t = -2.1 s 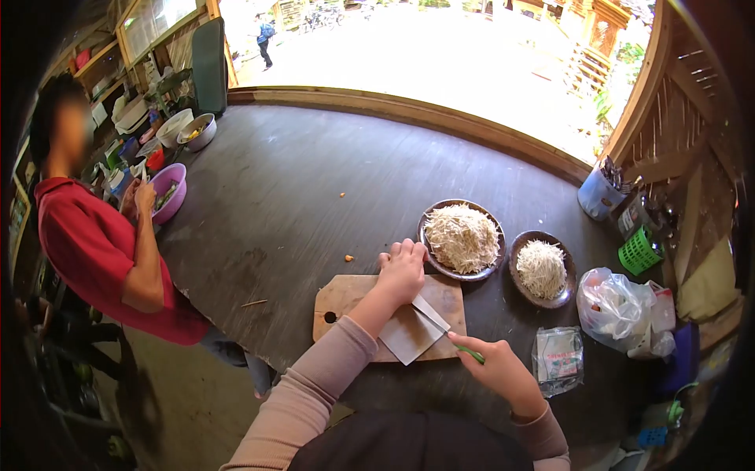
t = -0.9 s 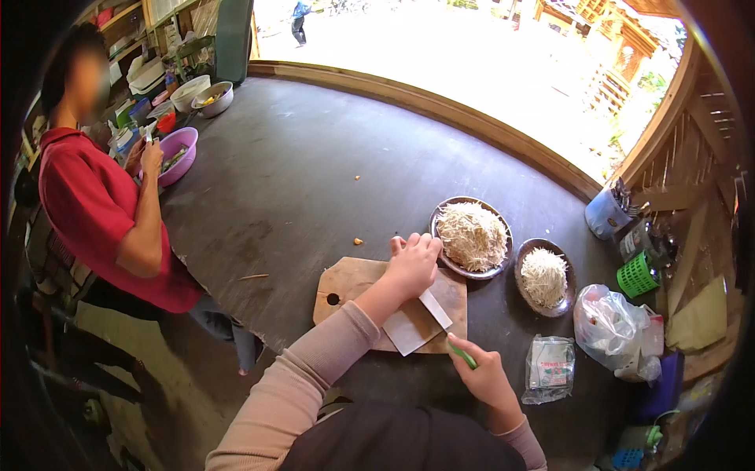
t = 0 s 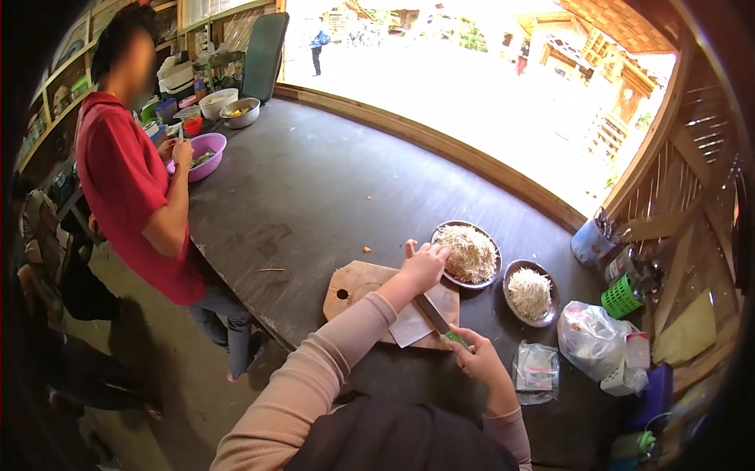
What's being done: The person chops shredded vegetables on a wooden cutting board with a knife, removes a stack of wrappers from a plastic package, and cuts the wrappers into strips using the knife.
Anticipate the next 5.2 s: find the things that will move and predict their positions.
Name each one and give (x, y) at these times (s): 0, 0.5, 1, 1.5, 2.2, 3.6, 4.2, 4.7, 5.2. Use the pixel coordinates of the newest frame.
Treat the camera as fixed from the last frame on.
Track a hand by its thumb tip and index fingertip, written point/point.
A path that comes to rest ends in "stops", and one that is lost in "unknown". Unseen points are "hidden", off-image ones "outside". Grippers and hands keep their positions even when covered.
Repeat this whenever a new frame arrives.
left hand: (437, 262)/(443, 256) (425, 252)/(433, 243) (421, 267)/(432, 255) (421, 265)/(431, 257) (420, 267)/(428, 263) stops
right hand: (450, 343)/(449, 325) (451, 343)/(452, 323) (439, 353)/(438, 332) (439, 353)/(438, 330) (438, 353)/(437, 329) (440, 349)/(439, 330) (443, 348)/(442, 327) (442, 348)/(438, 329) (438, 353)/(436, 333)

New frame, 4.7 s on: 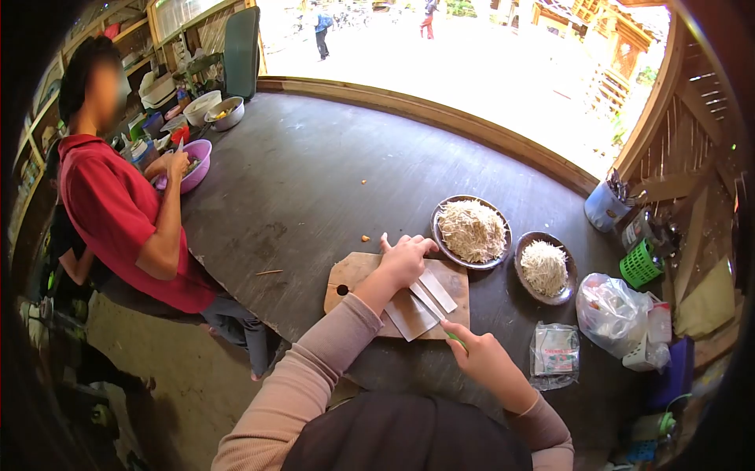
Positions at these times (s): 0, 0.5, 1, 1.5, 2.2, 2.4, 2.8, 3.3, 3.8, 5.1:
green-handled knife: (439, 318) (438, 324) (434, 326) (438, 316) (436, 316) (436, 317) (430, 325) (424, 329) stops
left hand: (416, 254)/(434, 249) (419, 255)/(434, 250) (418, 261)/(430, 255) (422, 253)/(434, 249) (427, 252)/(432, 249) (428, 249)/(433, 248) (418, 252)/(424, 248) (411, 260)/(414, 255) stops
right hand: (450, 341)/(445, 320) (447, 345)/(444, 325) (443, 347)/(440, 326) (450, 339)/(449, 323) (451, 339)/(448, 320) (451, 339)/(448, 317) (441, 347)/(438, 322) (436, 351)/(432, 327) stops

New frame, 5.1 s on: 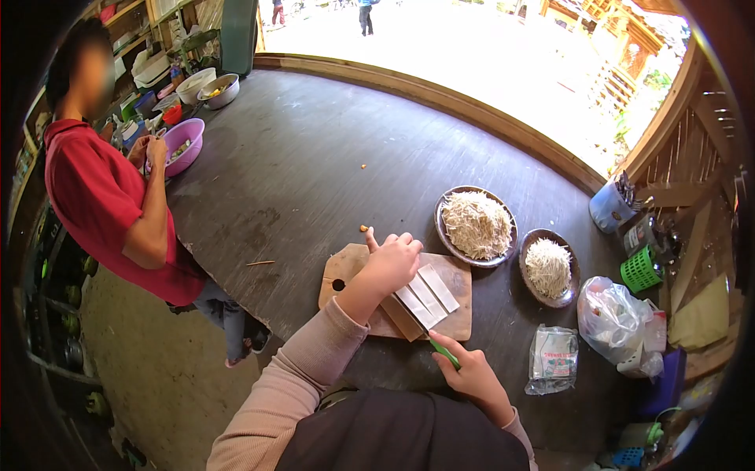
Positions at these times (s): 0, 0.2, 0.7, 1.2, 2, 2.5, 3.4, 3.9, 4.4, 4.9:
green-handled knife: (425, 332) (425, 331) (427, 331) (430, 327) (426, 325) (426, 323) (417, 330) (426, 325) (482, 284) (443, 274)
left hand: (414, 256)/(416, 249) (414, 256)/(416, 249) (415, 256)/(417, 249) (419, 249)/(420, 246) (425, 252)/(422, 245) (430, 253)/(425, 243) (420, 247)/(415, 236) (427, 241)/(422, 237) (416, 278)/(421, 260) (424, 320)/(441, 278)
right hand: (435, 355)/(432, 328) (436, 356)/(433, 329) (435, 354)/(432, 329) (441, 349)/(436, 324) (440, 348)/(437, 323) (438, 350)/(437, 322) (424, 353)/(421, 325) (436, 352)/(435, 323) (477, 315)/(480, 315) (427, 316)/(450, 304)

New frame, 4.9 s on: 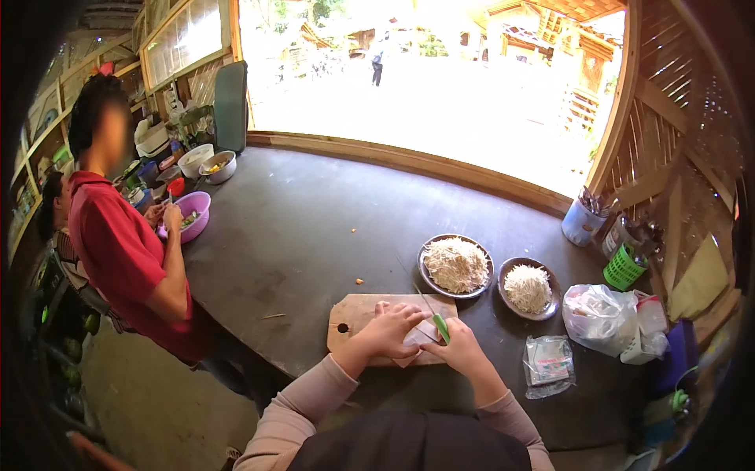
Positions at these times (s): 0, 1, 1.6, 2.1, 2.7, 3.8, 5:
green-handled knife: (429, 306) (399, 324) (421, 300) (416, 298) (419, 300) (451, 312) (443, 333)
stack of white wrappers: (415, 339) (399, 344) (386, 321) (369, 307) (370, 305) (361, 307) (361, 307)
left hand: (419, 346)/(428, 310) (399, 363)/(401, 333) (379, 322)/(383, 317) (366, 305)/(365, 290) (371, 310)/(363, 299) (404, 336)/(405, 328) (420, 348)/(431, 336)
right hand: (421, 342)/(440, 331) (407, 356)/(416, 343) (413, 331)/(419, 324) (414, 330)/(423, 327) (413, 329)/(424, 328) (461, 337)/(465, 319) (450, 367)/(449, 346)

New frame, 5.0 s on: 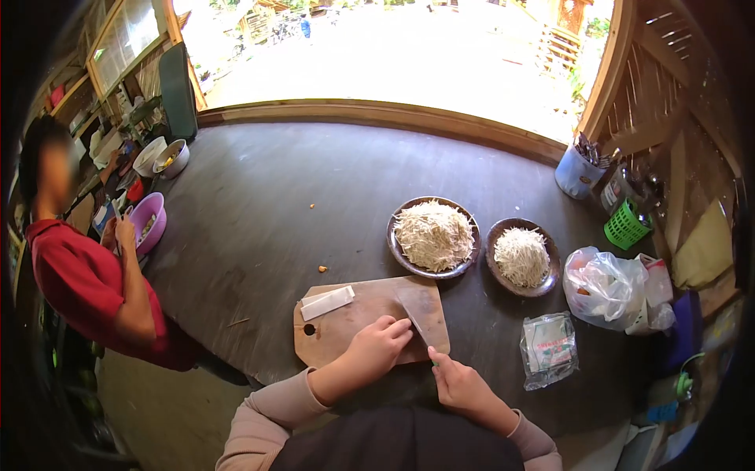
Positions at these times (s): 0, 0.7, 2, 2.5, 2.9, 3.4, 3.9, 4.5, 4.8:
left hand: (398, 346)/(410, 331) (409, 348)/(409, 335) stops

